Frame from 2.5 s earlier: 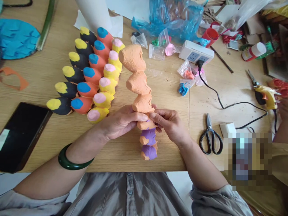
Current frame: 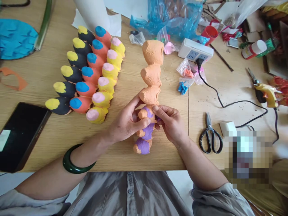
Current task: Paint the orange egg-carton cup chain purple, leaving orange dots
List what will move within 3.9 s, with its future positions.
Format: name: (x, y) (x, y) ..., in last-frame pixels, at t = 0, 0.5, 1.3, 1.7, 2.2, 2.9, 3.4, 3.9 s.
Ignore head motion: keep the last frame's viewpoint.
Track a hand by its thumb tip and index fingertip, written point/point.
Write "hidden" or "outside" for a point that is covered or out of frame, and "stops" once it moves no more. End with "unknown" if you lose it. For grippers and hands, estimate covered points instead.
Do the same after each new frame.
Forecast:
orange and purple egg-carton cup chain: (149, 103) (148, 104) (139, 103) stops
small lump of purple clay: (159, 120) (158, 115) (156, 109) (157, 106) (152, 107) (156, 112) (152, 115) (154, 112)
left hand: (157, 122)/(155, 96) (155, 118)/(155, 107) (148, 105)/(144, 101) (145, 102)/(143, 102) (141, 103)/(139, 88) (146, 106)/(151, 98) (151, 112)/(154, 111) (151, 113)/(157, 112)
right hand: (150, 104)/(153, 118) (149, 105)/(153, 119) (155, 99)/(152, 111) (153, 106)/(152, 105) (153, 105)/(149, 104) (153, 100)/(151, 112) (151, 105)/(150, 116) (153, 101)/(152, 118)

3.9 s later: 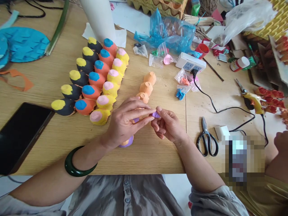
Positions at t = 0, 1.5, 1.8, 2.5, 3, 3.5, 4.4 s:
left hand: (153, 115)/(159, 115) (152, 111)/(152, 115) (152, 112)/(155, 112) (152, 114)/(155, 110) (147, 107)/(149, 109) (150, 109)/(152, 110) (143, 110)/(141, 94)
right hand: (155, 104)/(154, 120) (155, 108)/(149, 120) (155, 108)/(150, 120) (154, 109)/(149, 117) (152, 110)/(152, 113) (153, 109)/(150, 116) (149, 108)/(150, 113)

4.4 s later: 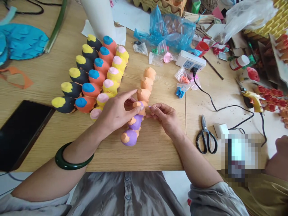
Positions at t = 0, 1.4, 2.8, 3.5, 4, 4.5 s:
orange and purple egg-carton cup chain: (141, 104) (149, 103) (148, 101) (150, 102) (150, 103) (150, 100)
left hand: (143, 108)/(140, 92) (149, 113)/(154, 99) (148, 103)/(147, 95) (149, 107)/(150, 98) (151, 110)/(149, 100) (151, 107)/(150, 99)
right hand: (148, 105)/(150, 110) (149, 112)/(146, 112) (158, 100)/(155, 105) (151, 107)/(151, 112) (148, 111)/(150, 115) (148, 111)/(149, 115)

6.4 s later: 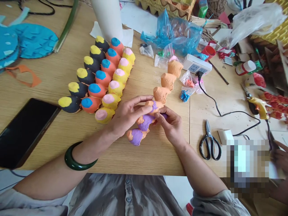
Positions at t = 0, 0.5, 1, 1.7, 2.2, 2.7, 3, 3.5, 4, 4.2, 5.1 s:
orange and purple egg-carton cup chain: (156, 103) (160, 104) (155, 106) (155, 106) (156, 108) (156, 107) (152, 111) (156, 108) (149, 105) (146, 103) (147, 106)
small lump of purple clay: (164, 116) (163, 117) (162, 119) hidden hidden hidden hidden hidden (164, 111) (170, 106) (162, 111)
left hand: (156, 104)/(155, 100) (160, 112)/(157, 103) (157, 111)/(153, 106) (159, 109)/(159, 103) (158, 115)/(158, 102) (156, 104)/(158, 107) (154, 113)/(148, 118) (153, 106)/(157, 110) (156, 105)/(149, 111) (155, 103)/(148, 105) (146, 99)/(141, 106)
right hand: (153, 114)/(154, 116) (156, 113)/(153, 116) (148, 120)/(149, 121) (153, 115)/(150, 118) (156, 111)/(154, 121) (158, 113)/(157, 124) (153, 116)/(155, 128) (160, 111)/(159, 123) (162, 106)/(160, 109) (164, 106)/(165, 101) (159, 110)/(158, 109)

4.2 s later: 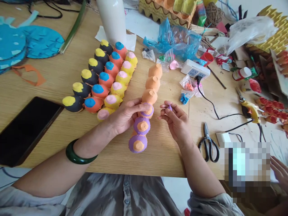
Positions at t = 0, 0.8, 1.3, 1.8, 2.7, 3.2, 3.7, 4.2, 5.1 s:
orange and purple egg-carton cup chain: (148, 104) (148, 107) (149, 111) stops
small lump of purple clay: (170, 108) (162, 112) (162, 112) (161, 113) (158, 116) (159, 116) (160, 119) stops
left hand: (155, 104)/(149, 107) (147, 100)/(142, 107) (152, 106)/(151, 108) (147, 107)/(144, 103) (159, 119)/(161, 114) (159, 118)/(162, 115) (157, 116)/(159, 117) (158, 116)/(157, 117) (155, 112)/(158, 113)
right hand: (164, 108)/(165, 103) (160, 111)/(158, 110) (162, 109)/(156, 114) (162, 107)/(158, 117) (161, 109)/(157, 126) (164, 109)/(156, 123) (162, 110)/(155, 121) (160, 111)/(153, 120) (158, 114)/(155, 120)

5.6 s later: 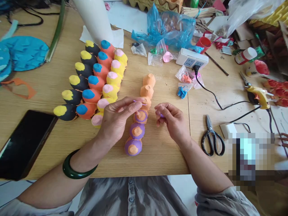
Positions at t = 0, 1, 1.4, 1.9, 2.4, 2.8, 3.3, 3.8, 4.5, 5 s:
orange and purple egg-carton cup chain: (143, 110) (143, 108) (147, 109) (147, 110) (144, 109) (147, 114) (153, 114) (151, 117) stops
left hand: (139, 103)/(146, 101) (142, 107)/(138, 101) (149, 109)/(149, 108) (147, 112)/(147, 110) (149, 111)/(145, 109) (151, 113)/(151, 113) (154, 108)/(153, 120) (155, 120)/(153, 122) (154, 124)/(151, 128) (156, 125)/(155, 123)
right hand: (158, 105)/(155, 109) (150, 108)/(151, 114) (152, 111)/(152, 112) (149, 113)/(149, 115) (151, 115)/(147, 114) (153, 111)/(148, 114) (150, 115)/(151, 116) (148, 116)/(151, 121) (147, 114)/(157, 126) (151, 113)/(160, 122)

